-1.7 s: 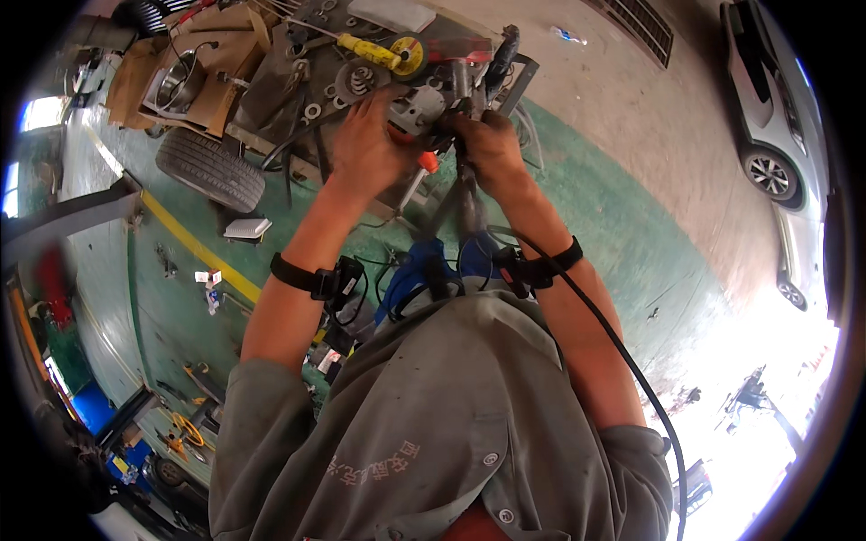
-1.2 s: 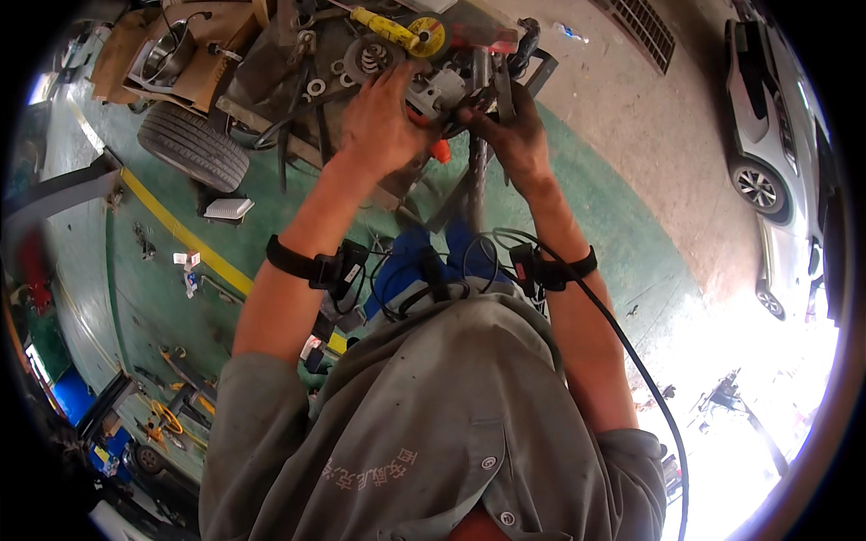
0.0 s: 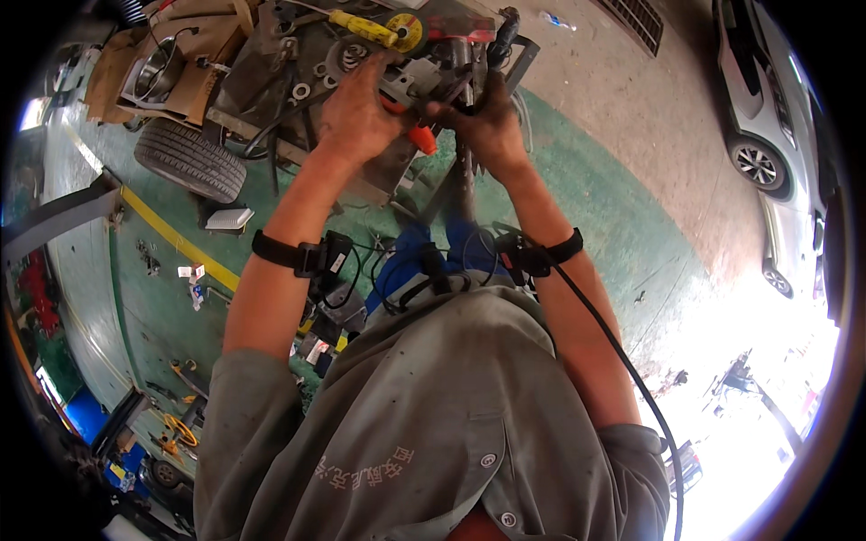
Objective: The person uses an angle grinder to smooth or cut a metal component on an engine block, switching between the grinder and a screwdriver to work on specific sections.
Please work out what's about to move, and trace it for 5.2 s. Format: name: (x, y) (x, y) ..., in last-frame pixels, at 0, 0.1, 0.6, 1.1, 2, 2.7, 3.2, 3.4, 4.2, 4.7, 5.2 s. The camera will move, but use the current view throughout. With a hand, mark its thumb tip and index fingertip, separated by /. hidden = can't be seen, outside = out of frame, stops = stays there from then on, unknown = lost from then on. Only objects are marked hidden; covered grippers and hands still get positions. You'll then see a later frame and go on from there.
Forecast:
orange angle grinder: (396, 104) (396, 103) (399, 106) (396, 102) (396, 107) (372, 106) (372, 118) (369, 118) (368, 128) stops
brown flap disc: (451, 95) (450, 93) hidden hidden hidden hidden hidden hidden (414, 69) stops
left hand: (428, 113)/(391, 56) (425, 113)/(392, 55) (417, 113)/(396, 56) (424, 116)/(391, 55) (414, 115)/(400, 63) (406, 94)/(376, 58) (386, 87)/(361, 56) (373, 84)/(358, 54) (393, 92)/(364, 57) stops
right hand: (426, 111)/(461, 78) (432, 108)/(463, 76) (424, 122)/(467, 71) (422, 121)/(470, 73) (372, 15)/outside (427, 45)/(442, 39) (405, 40)/(426, 37) (400, 41)/(422, 37) (430, 58)/(443, 37) (421, 66)/(441, 39) (426, 67)/(432, 47)

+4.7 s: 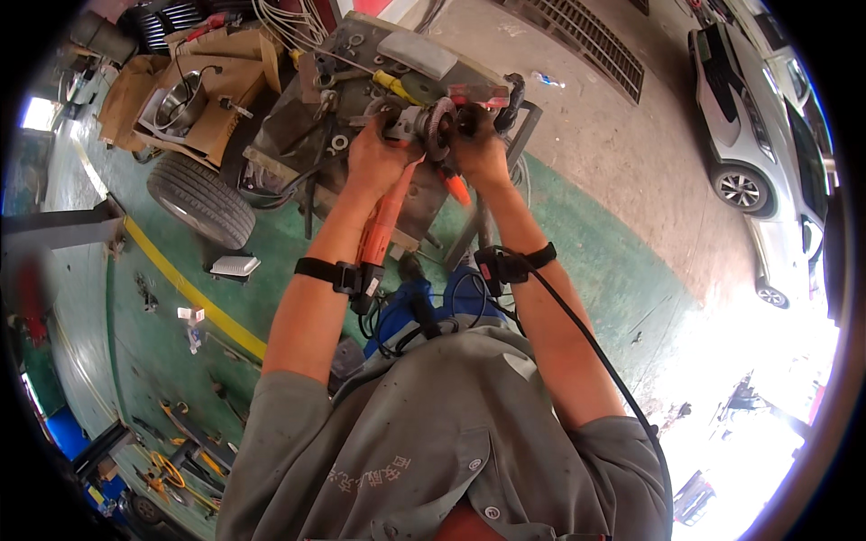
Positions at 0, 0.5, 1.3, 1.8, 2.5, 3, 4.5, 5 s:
orange angle grinder: (395, 183) (397, 181) (396, 181) (396, 181) (396, 180) (395, 180) (402, 165) (391, 180)
brown flap disc: (438, 127) (443, 127) (440, 127) (442, 128) (441, 128) (442, 128) (361, 95) (361, 95)
yellow and green cutting disc: (419, 88) (419, 88) (419, 88) (419, 88) (419, 88) (419, 88) (419, 83) (450, 127)
right hand: (447, 128)/(462, 104) (451, 129)/(454, 111) (448, 127)/(451, 112) (448, 125)/(446, 114) (448, 136)/(455, 113) (448, 129)/(448, 116) (416, 87)/(430, 71) (448, 130)/(454, 116)

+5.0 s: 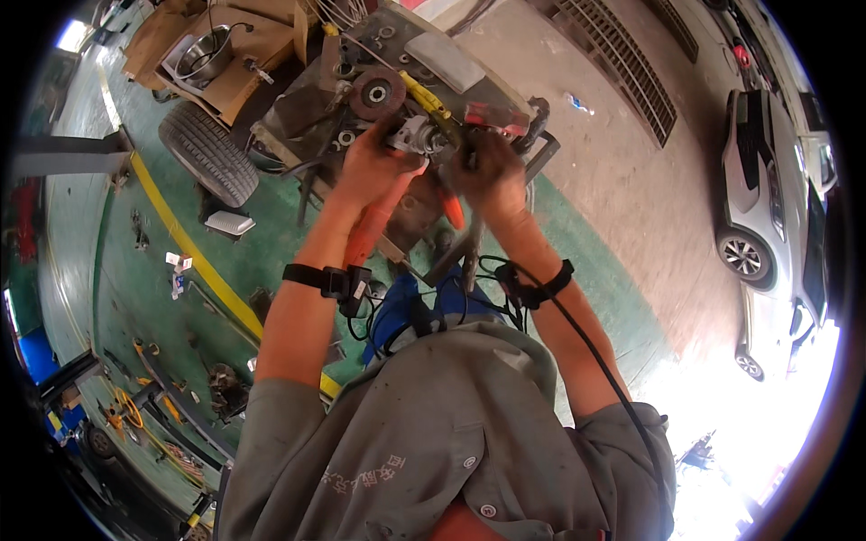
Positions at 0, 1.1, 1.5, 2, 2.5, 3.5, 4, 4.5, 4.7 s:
yellow and green cutting disc: (457, 149) (440, 136) (437, 140) (439, 142) (441, 140) stops
right hand: (457, 149)/(465, 136) (437, 182)/(444, 148) (469, 152)/(463, 135) (456, 145)/(457, 130) (446, 155)/(456, 133) (449, 148)/(464, 144) (459, 138)/(466, 147) (463, 166)/(463, 150) (463, 165)/(474, 137)

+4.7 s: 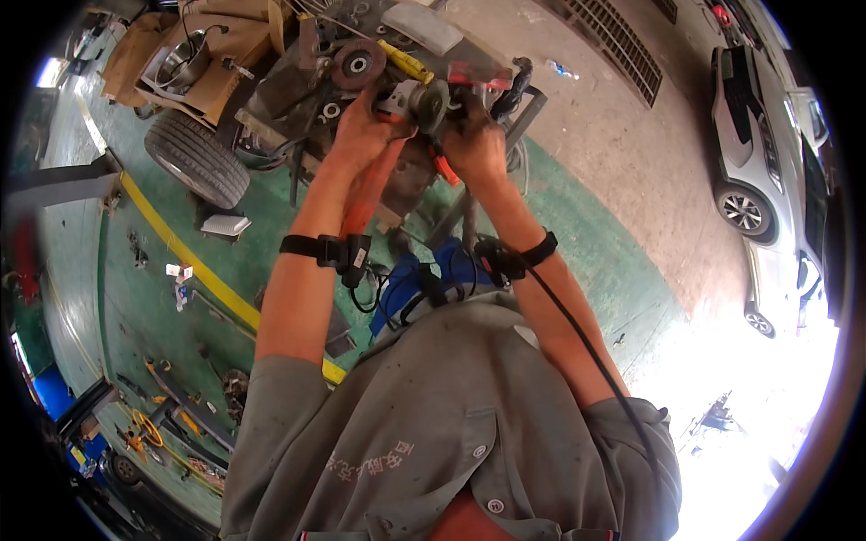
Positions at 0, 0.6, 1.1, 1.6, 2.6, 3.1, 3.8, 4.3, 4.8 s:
orange angle grinder: (379, 160) (377, 160) (402, 133) (414, 128) (416, 130) (410, 129) (405, 127) stops
yellow and green cutting disc: (433, 105) (435, 104) (449, 109) (448, 102) (455, 113) hidden hidden hidden hidden
right hand: (451, 125)/(459, 97) (416, 123)/(449, 82) (435, 133)/(462, 87) (452, 134)/(467, 90) (477, 133)/(468, 122) (448, 115)/(454, 97) (431, 119)/(433, 96) (433, 95)/(437, 78) (432, 94)/(444, 88)

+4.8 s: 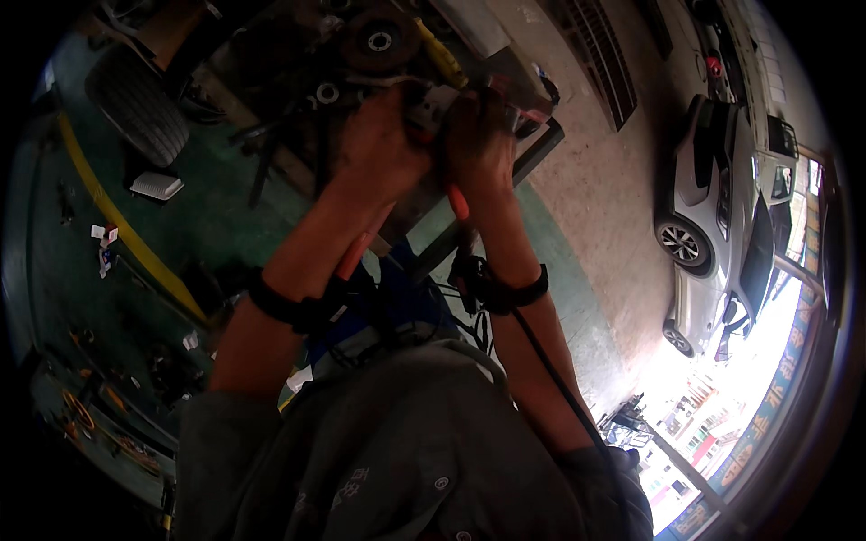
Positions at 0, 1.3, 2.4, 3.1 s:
orange angle grinder: (414, 138) (416, 141) (391, 151) (480, 325)
yellow and green cutting disc: hidden hidden (475, 101) (576, 345)
left hand: (424, 139)/(424, 88) (422, 137)/(424, 93) (406, 185)/(382, 119) (460, 325)/(500, 292)
right hand: (460, 104)/(473, 99) (461, 102)/(470, 93) (454, 138)/(510, 86) (553, 359)/(615, 287)

